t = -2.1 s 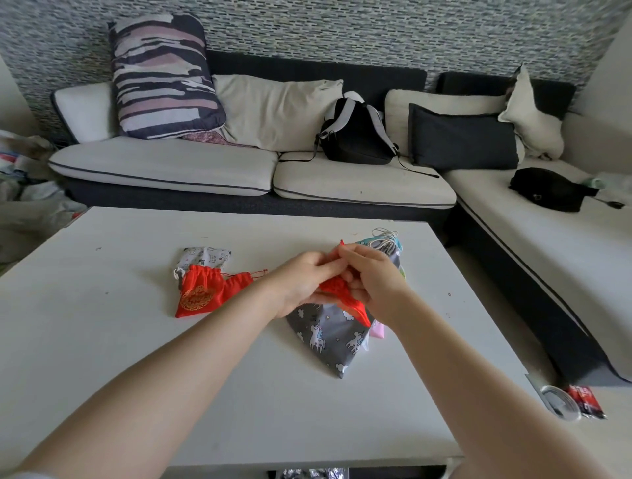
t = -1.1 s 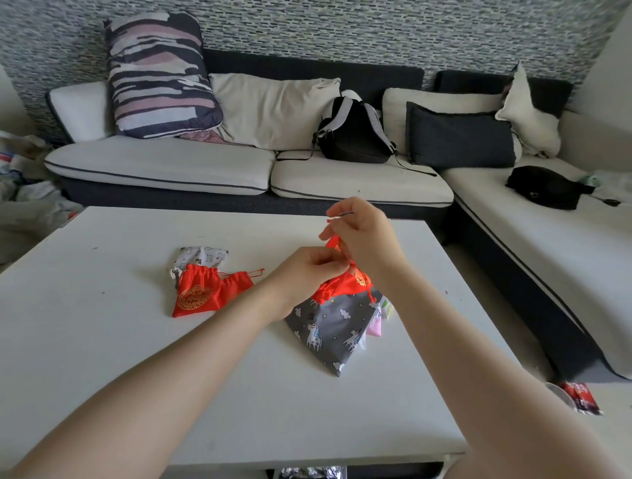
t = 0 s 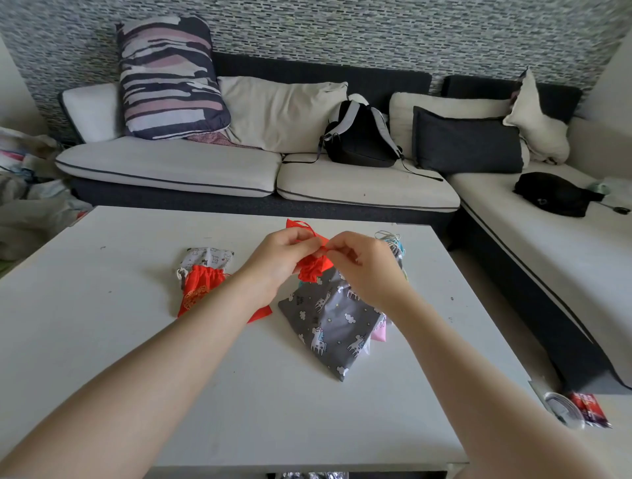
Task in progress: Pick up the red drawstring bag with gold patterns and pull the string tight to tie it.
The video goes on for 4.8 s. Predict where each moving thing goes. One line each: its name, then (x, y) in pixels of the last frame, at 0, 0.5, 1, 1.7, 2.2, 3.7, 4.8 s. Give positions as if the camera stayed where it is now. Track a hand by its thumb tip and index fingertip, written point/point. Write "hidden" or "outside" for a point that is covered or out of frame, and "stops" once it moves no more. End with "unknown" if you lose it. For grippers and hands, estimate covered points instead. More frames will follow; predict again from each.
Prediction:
red drawstring bag with gold pattern: (312, 255) (317, 246) (323, 261) (318, 221) (324, 241) (325, 258) (344, 270)
left hand: (320, 242)/(323, 247) (326, 245)/(329, 246) (325, 249)/(327, 245) (322, 241)/(330, 239) (320, 244)/(323, 245) (324, 224)/(335, 243) (348, 254)/(354, 262)
right hand: (330, 251)/(320, 252) (334, 246)/(331, 250) (331, 253)/(332, 259) (326, 254)/(329, 247) (345, 248)/(345, 255) (324, 258)/(327, 273) (353, 236)/(359, 245)

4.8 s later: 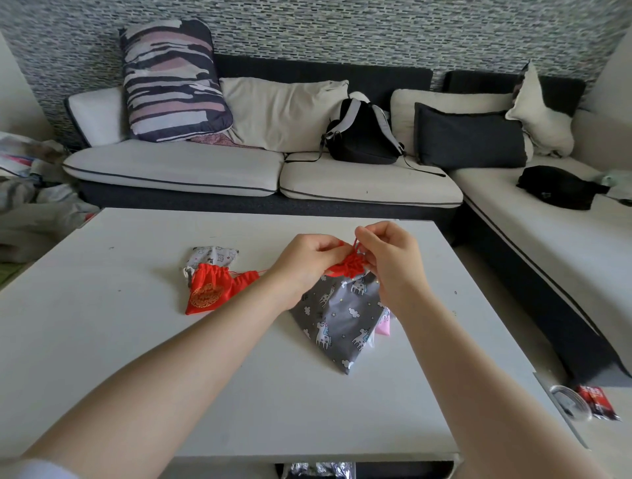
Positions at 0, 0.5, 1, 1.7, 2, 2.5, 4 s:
red drawstring bag with gold pattern: (347, 263) (345, 252) (343, 266) (351, 265) (339, 270) (340, 265) (318, 207)
left hand: (350, 247)/(357, 255) (347, 236)/(355, 245) (343, 253)/(347, 260) (345, 249)/(343, 264) (339, 250)/(342, 266) (342, 241)/(352, 253) (343, 231)/(337, 232)
right hand: (355, 230)/(361, 238) (357, 224)/(350, 229) (373, 231)/(362, 226) (341, 223)/(335, 196) (341, 255)/(334, 249) (342, 254)/(340, 240) (345, 234)/(340, 236)

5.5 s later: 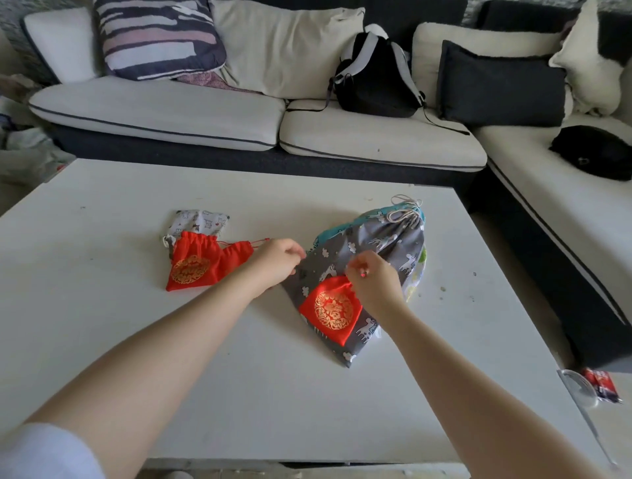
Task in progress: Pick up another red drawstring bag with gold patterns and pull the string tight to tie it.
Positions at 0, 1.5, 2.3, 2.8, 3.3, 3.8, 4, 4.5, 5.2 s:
red drawstring bag with gold pattern: (234, 258) (318, 255) (351, 257) (336, 269) (313, 300) (397, 260) (402, 268) (374, 247) (353, 254)
left hand: (294, 253)/(306, 255) (311, 218)/(298, 229) (301, 187)/(332, 199) (256, 200)/(271, 223) (313, 187)/(336, 210) (357, 242)/(365, 245) (364, 250)/(376, 250) (323, 275)/(367, 264) (346, 249)/(334, 281)
right hand: (351, 267)/(344, 268) (336, 256)/(325, 241) (419, 211)/(409, 216) (400, 240)/(400, 243) (315, 278)/(302, 292) (352, 242)/(356, 261) (363, 232)/(355, 251) (380, 229)/(375, 248) (395, 216)/(377, 240)

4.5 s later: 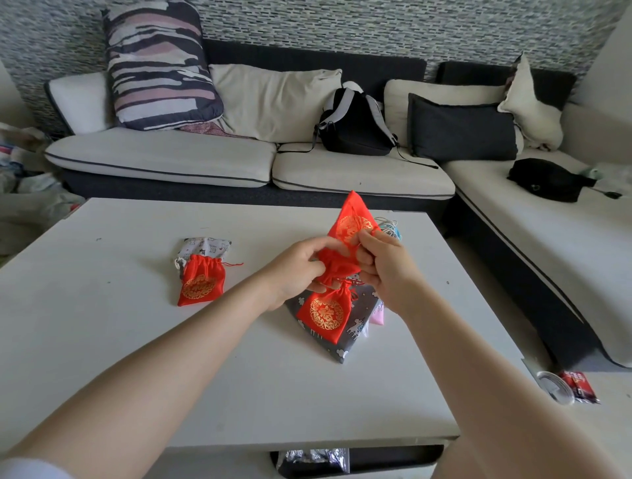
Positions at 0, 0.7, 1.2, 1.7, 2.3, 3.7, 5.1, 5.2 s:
red drawstring bag with gold pattern: (351, 235) (337, 240) (348, 274) (328, 245) (309, 225) (304, 222) stops
left hand: (317, 270)/(350, 256) (334, 248)/(325, 271) (331, 263)/(322, 280) (323, 250)/(327, 267) (317, 231)/(321, 241) (317, 232)/(320, 235) (308, 231)/(320, 222) (310, 237)/(325, 230)
right hand: (358, 232)/(354, 245) (368, 222)/(356, 239) (327, 215)/(314, 230) (335, 256)/(319, 246) (335, 214)/(321, 231) (326, 242)/(320, 237) (317, 239)/(320, 242) (330, 242)/(326, 247)

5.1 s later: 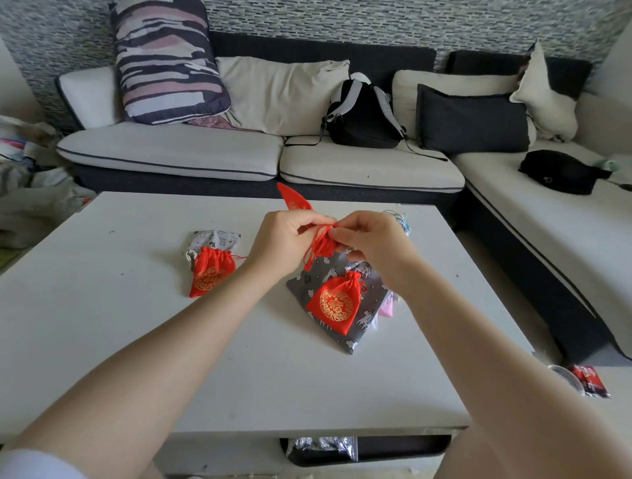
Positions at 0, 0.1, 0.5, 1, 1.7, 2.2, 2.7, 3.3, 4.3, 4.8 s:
red drawstring bag with gold pattern: (311, 219) (315, 218) (321, 209) (334, 191) (341, 256) (347, 250) (349, 231) (336, 201) (361, 238) (350, 251)
left hand: (319, 222)/(332, 214) (321, 229)/(336, 222) (334, 217)/(346, 210) (317, 193)/(320, 205) (328, 226)/(318, 235) (351, 213)/(338, 238) (345, 200)/(338, 213) (356, 211)/(362, 223) (345, 220)/(345, 241) (339, 220)/(344, 239)
right hand: (329, 231)/(332, 233) (342, 234)/(338, 238) (378, 211)/(371, 219) (390, 200)/(392, 207) (346, 242)/(346, 255) (349, 223)/(347, 249) (353, 200)/(342, 226) (345, 208)/(343, 206) (342, 204)/(343, 178) (344, 235)/(340, 224)

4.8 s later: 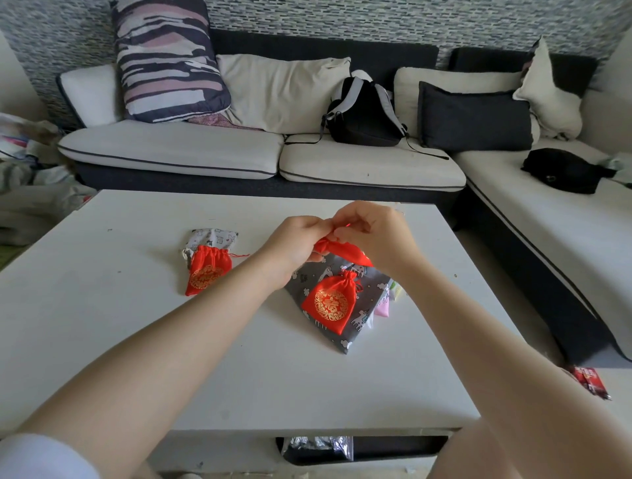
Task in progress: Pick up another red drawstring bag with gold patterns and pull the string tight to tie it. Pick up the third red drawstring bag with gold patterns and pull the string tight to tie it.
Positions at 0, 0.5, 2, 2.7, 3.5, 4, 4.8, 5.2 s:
red drawstring bag with gold pattern: (342, 250) (336, 246) (341, 241) (342, 259) (337, 268) (305, 277) (320, 266) (320, 266)
red drawstring bag with gold pattern: (208, 270) (208, 270) (208, 270) (208, 270) (208, 270) (208, 257) (261, 252) (280, 234)
left hand: (331, 219)/(336, 238) (334, 220)/(338, 237) (338, 221)/(331, 221) (315, 226)/(309, 234) (313, 245)/(309, 240) (232, 267)/(232, 263) (278, 286)/(279, 274) (293, 241)/(288, 248)
right hand: (336, 234)/(332, 223) (337, 229)/(339, 214) (340, 223)/(339, 229) (346, 250)/(349, 241) (339, 257)/(336, 250) (311, 300)/(315, 289) (278, 263)/(271, 283) (300, 243)/(298, 242)

